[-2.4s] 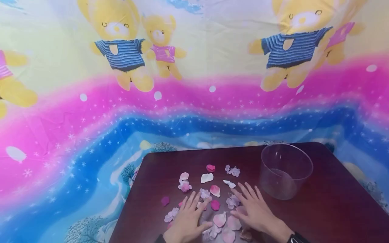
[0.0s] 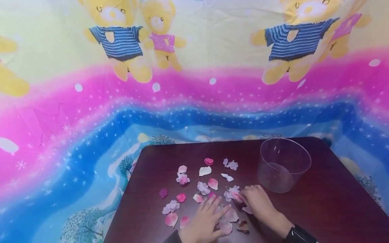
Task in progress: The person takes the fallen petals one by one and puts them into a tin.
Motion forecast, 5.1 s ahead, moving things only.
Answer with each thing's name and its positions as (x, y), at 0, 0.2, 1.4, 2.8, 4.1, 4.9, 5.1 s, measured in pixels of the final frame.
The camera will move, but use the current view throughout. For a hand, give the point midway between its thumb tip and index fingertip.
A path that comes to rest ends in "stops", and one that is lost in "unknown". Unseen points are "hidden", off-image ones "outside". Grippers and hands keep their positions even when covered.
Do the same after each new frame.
pink and white petal: (237, 196) (236, 192) (250, 174) (282, 177) stops
left hand: (230, 219) (225, 210) unknown
right hand: (241, 199) (240, 192) (256, 175) (284, 157) (232, 194) (222, 192) (218, 192)

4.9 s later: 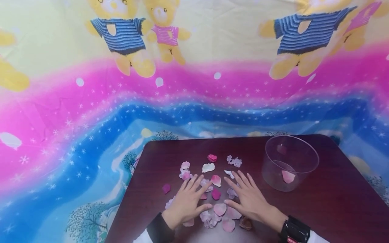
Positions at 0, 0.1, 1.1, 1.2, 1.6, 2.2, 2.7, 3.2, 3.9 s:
dark magenta petal: (167, 188) (167, 188) (167, 188) (167, 188) hidden hidden hidden hidden (185, 178)
left hand: (212, 194) (205, 193) (172, 186) (171, 187) (169, 189) (169, 193) (176, 183) (183, 176) (186, 177)
right hand: (225, 190) (221, 190) (190, 197) (189, 196) (183, 201) (183, 202) (181, 188) (183, 176) (186, 178)

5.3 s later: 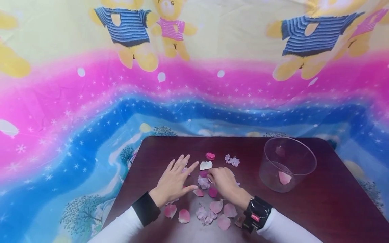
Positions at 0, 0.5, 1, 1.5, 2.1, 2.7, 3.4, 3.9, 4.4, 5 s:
dark magenta petal: (204, 173) (231, 170) (241, 173) (274, 147) (269, 166) stops
left hand: (198, 175) (221, 174) (233, 185) unknown
right hand: (208, 177) (236, 174) (247, 175) (281, 151) (280, 155) (251, 159) (233, 177) (230, 178) (225, 174) (229, 176)

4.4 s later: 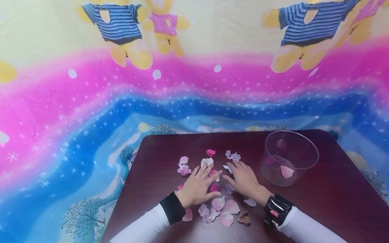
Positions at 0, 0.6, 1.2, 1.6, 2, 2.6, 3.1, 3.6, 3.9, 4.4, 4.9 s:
narrow white petal: (227, 168) (225, 167) (225, 166) (225, 165) (225, 163) (228, 165) (242, 162) (257, 158) (268, 149) (286, 147) (285, 171)
left hand: (221, 183) (224, 186) (224, 187) (221, 183) (217, 177) (215, 176) (226, 184) (242, 187) (246, 187) (251, 190) unknown
right hand: (226, 171) (230, 172) (230, 170) (228, 170) (229, 169) (232, 172) (245, 168) (259, 164) (270, 155) (286, 154) (278, 148)

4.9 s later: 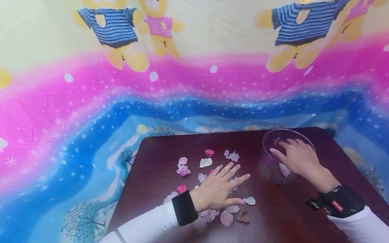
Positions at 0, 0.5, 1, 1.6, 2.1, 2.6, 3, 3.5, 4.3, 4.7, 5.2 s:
lilac blossom cluster: (170, 196) (170, 196) (170, 196) (170, 196) (170, 196) (170, 196) (170, 196) (173, 197) (172, 190) (171, 182) (184, 177)
right hand: (275, 146) (252, 153) (230, 180) (218, 193) (214, 194) (196, 200) (189, 203) (186, 205) (182, 195) (185, 178) (184, 176)

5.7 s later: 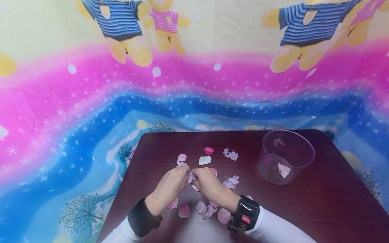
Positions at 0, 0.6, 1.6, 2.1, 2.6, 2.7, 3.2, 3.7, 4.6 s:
lilac blossom cluster: (190, 178) (194, 178) (210, 172) (235, 163) (260, 156) (265, 152) (282, 147) (276, 173) (276, 173)
left hand: (187, 176) (191, 176) (202, 176) (226, 178) (239, 178) (239, 177) (241, 178) (241, 178) (204, 171)
right hand: (193, 182) (198, 180) (216, 173) (241, 164) (265, 156) (270, 153) (284, 149) (276, 148) (228, 168)

